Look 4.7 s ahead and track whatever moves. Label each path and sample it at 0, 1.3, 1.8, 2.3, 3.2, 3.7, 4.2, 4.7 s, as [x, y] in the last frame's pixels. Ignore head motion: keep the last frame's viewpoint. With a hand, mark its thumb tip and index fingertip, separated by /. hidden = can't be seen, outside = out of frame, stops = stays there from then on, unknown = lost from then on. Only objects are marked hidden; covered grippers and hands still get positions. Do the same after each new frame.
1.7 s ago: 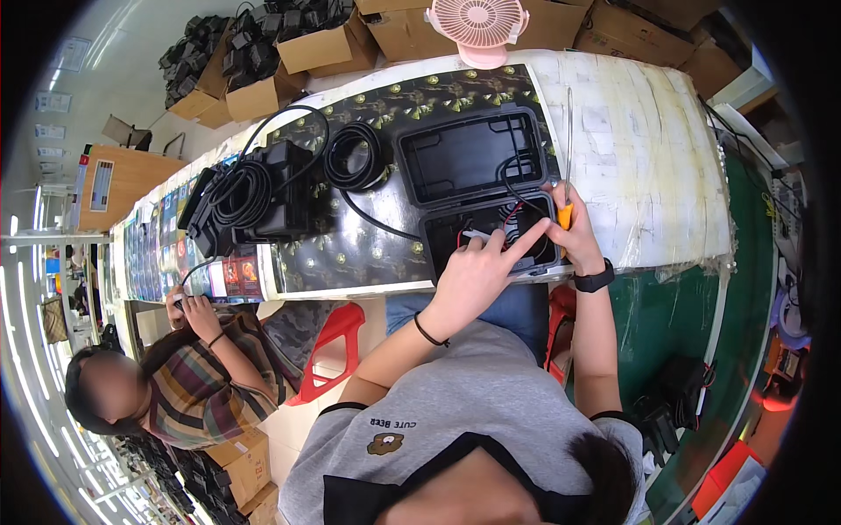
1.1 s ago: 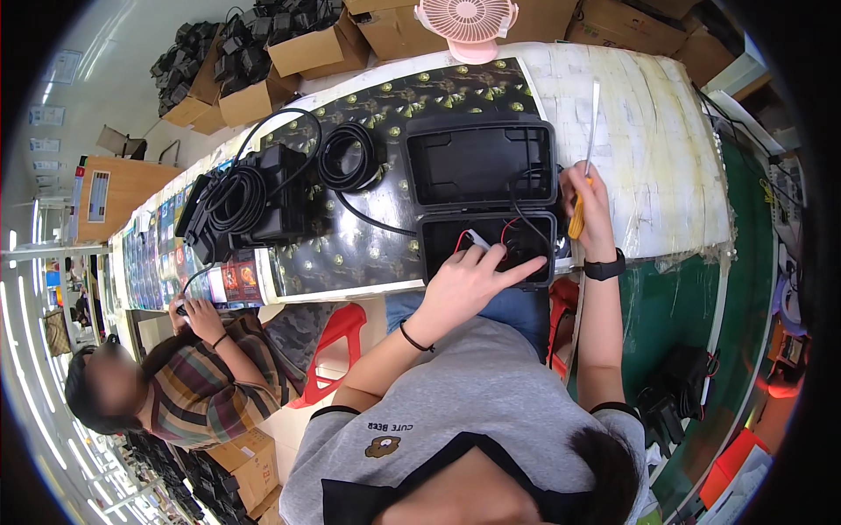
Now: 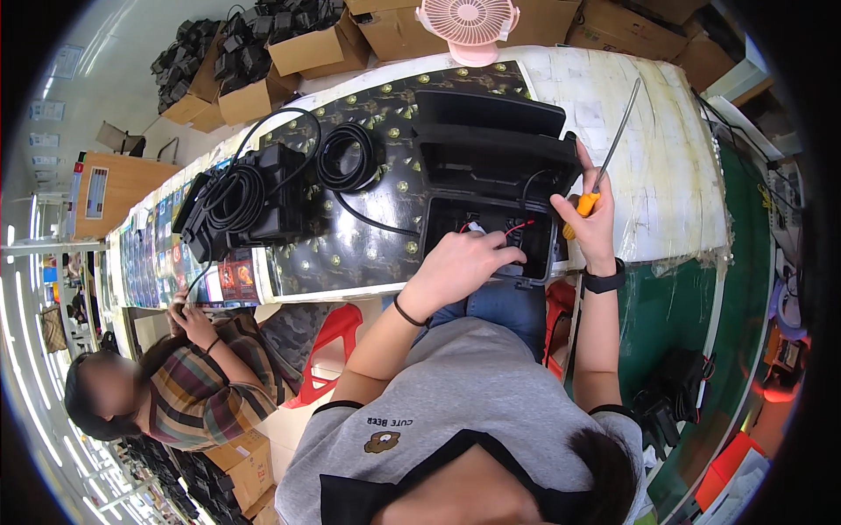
orange-handled screwdriver: [594, 192] [588, 182] [585, 183] [585, 188] [567, 206] [577, 200] [549, 211] [545, 207]
black hinged plastic case: [493, 199] [493, 193] [488, 194] [487, 195] [465, 202] [472, 196] [469, 189] [467, 190]
left hand: [494, 264]/[517, 253] [463, 245]/[453, 206] [462, 250]/[448, 211] [466, 244]/[424, 200] [453, 233]/[416, 206] [448, 215]/[424, 185] [453, 206]/[428, 183] [439, 208]/[427, 187]
right hand: [554, 194]/[586, 190] [564, 184]/[576, 188] [563, 187]/[571, 188] [555, 195]/[575, 195] [535, 224]/[565, 216] [540, 204]/[563, 202] [518, 217]/[527, 182] [517, 215]/[527, 186]

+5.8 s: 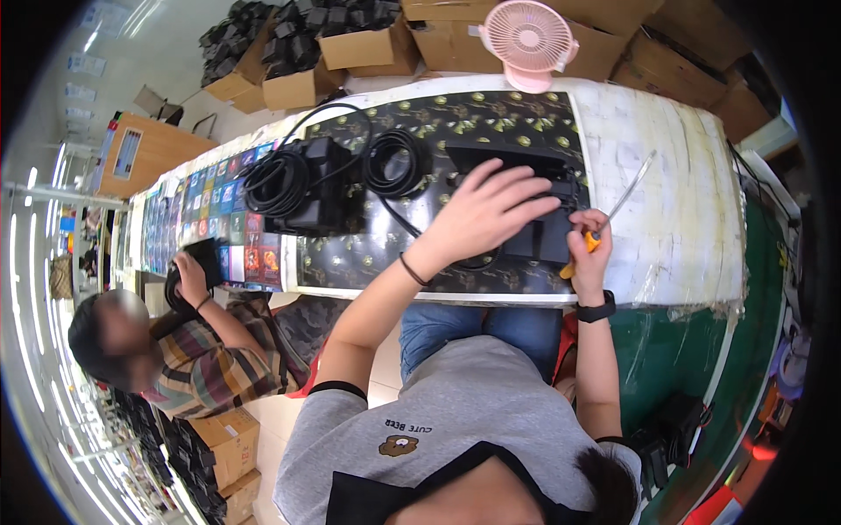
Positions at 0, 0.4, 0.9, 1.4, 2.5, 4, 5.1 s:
orange-handled screwdriver: [598, 231] [604, 221] [604, 221] [601, 220] [589, 227] [584, 232] [530, 247]
black hinged plastic case: [515, 207] [528, 204] [530, 189] [529, 196] [509, 210] [477, 157] [472, 150]
left hand: [522, 221]/[552, 202] [233, 439]/[350, 456] [230, 391]/[339, 378] [279, 243]/[299, 248] [537, 271]/[565, 211] [471, 137]/[463, 114] [444, 143]/[444, 128]
right hand: [568, 231]/[580, 212] [591, 212]/[590, 202] [591, 218]/[588, 205] [589, 216]/[587, 203] [574, 219]/[570, 207] [567, 233]/[584, 209] [539, 262]/[526, 228]

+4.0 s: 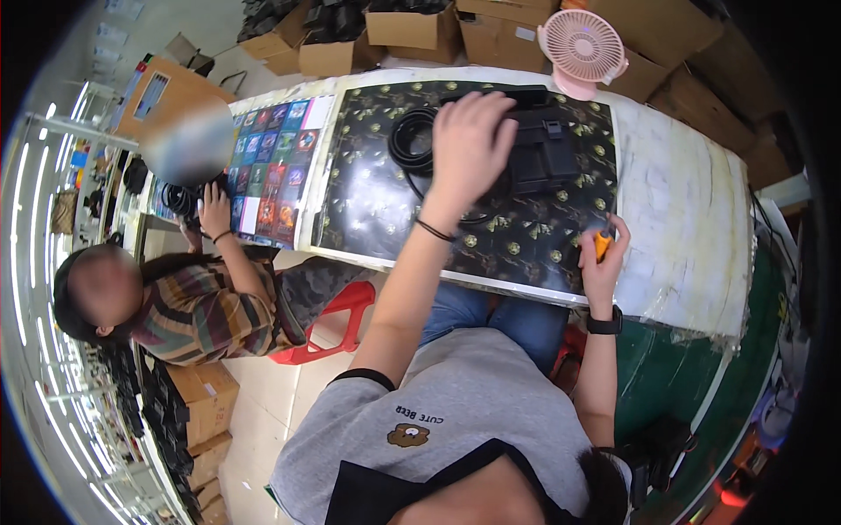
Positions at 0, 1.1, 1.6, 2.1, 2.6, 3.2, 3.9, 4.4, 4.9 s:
orange-handled screwdriver: [603, 236] [553, 240] [546, 240] [540, 241] [531, 244] [598, 244] [614, 217] [605, 226] [623, 230]
black hinged plastic case: [515, 144] [509, 138] [505, 137] [502, 135] [500, 135] [502, 132] [506, 134] [515, 157] [536, 224]
left hand: [513, 124]/[508, 101] [483, 127]/[485, 113] unknown
right hand: [587, 234]/[606, 214] [560, 255]/[551, 222] [547, 265]/[549, 224] [541, 270]/[543, 229] [530, 263]/[527, 228] [607, 267]/[597, 227] [600, 224]/[620, 203] [591, 227]/[598, 214] [596, 231]/[614, 217]

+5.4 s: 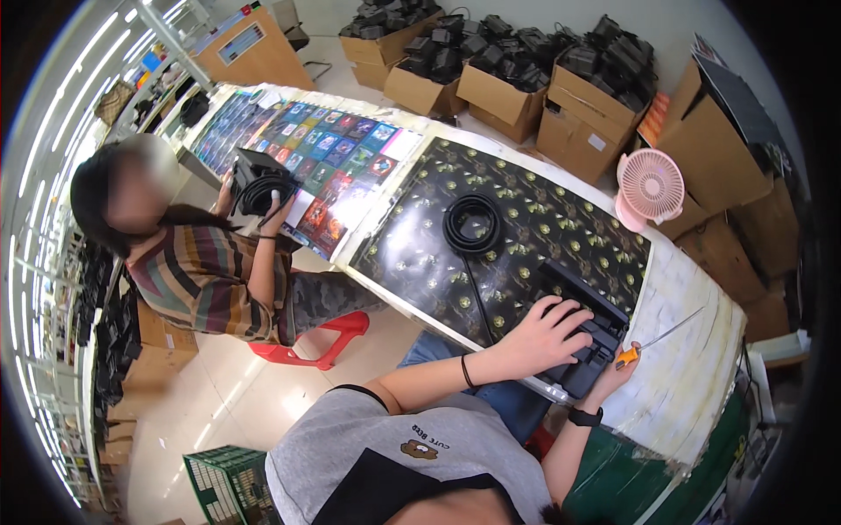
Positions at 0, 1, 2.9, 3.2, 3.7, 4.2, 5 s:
orange-handled screwdriver: [639, 350] [626, 332] [642, 519] outside [651, 404] [611, 403] [623, 362]
black hinged plastic case: [576, 331] [566, 317] [427, 198] [438, 213] [430, 213] stops
black hinged plastic case: hidden hidden outside outside [630, 426] [564, 346] [573, 337]
left hand: [569, 361]/[582, 339] [564, 348]/[579, 316] [436, 203]/[426, 177] [435, 245]/[435, 240] [453, 321]/[458, 327] [497, 336]/[503, 335] [533, 388]/[525, 387]
right hand: [619, 343]/[631, 341] [611, 327]/[622, 317] [634, 515]/[639, 519] [653, 512]/[656, 519] [642, 381]/[646, 389] [584, 388]/[594, 389] [615, 368]/[614, 355]

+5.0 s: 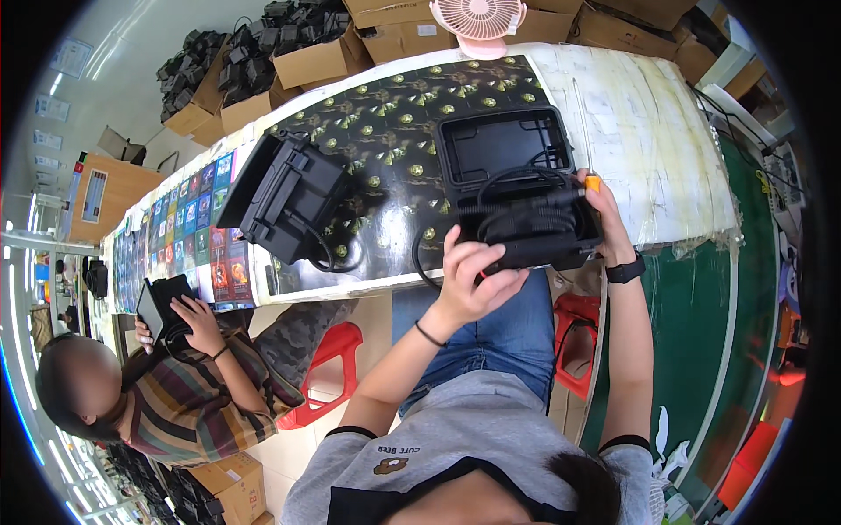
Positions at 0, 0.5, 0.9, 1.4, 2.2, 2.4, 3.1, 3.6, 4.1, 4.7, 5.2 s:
orange-handled screwdriver: [591, 177] [602, 180] [611, 185] [607, 191] [591, 202] [586, 202] [577, 204] [581, 197] [578, 196] [596, 194] [593, 194]
black hinged plastic case: [518, 192] [516, 191] [518, 180] [515, 182] [497, 194] [492, 194] [487, 209] [488, 208] [488, 205] [511, 186] [508, 191]
coiled black cable: [526, 223] [538, 224] [384, 181] [390, 192] stops
left hand: [520, 271]/[508, 277] [526, 264]/[530, 206] [396, 241]/[384, 203] [473, 297]/[487, 261] [466, 226]/[457, 223] [501, 248]/[484, 205] [506, 308]/[507, 240] [525, 293]/[551, 262] [522, 285]/[545, 265] [525, 275]/[546, 263] [475, 281]/[470, 259]
right hand: [588, 188]/[577, 178] [591, 201]/[589, 181] [588, 203]/[592, 184] [582, 208]/[592, 188] [563, 224]/[575, 203] [558, 225]/[570, 205] [554, 230]/[562, 206] [558, 228]/[565, 199] [557, 231]/[564, 194] [570, 228]/[584, 187] [571, 229]/[582, 192]

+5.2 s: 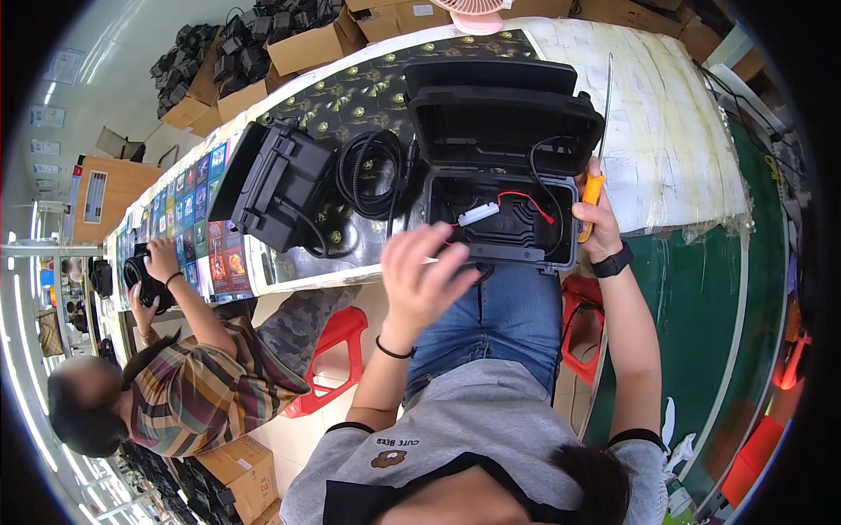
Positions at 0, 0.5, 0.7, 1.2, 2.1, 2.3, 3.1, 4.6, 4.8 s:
orange-handled screwdriver: [597, 173] [596, 176] [594, 175] [587, 170] [583, 171] [583, 200] [606, 172] [597, 183] [601, 181]
black hinged plastic case: [505, 171] [505, 171] [503, 170] [498, 173] [497, 180] [497, 198] [493, 175] stops
left hand: [472, 267]/[463, 244] [426, 120]/[415, 73] [420, 120]/[427, 76] [418, 152]/[416, 118] [469, 268]/[420, 150] [464, 295]/[434, 199] [460, 221]/[438, 176] [462, 222]/[440, 181] [459, 210]/[431, 166]
right hand: [573, 210]/[585, 171] [573, 212]/[588, 174] [570, 207]/[586, 172] [570, 194]/[573, 162] [574, 180]/[562, 155] [577, 175]/[562, 160] [577, 174]/[592, 166] [563, 188]/[565, 179] [570, 181]/[568, 176]

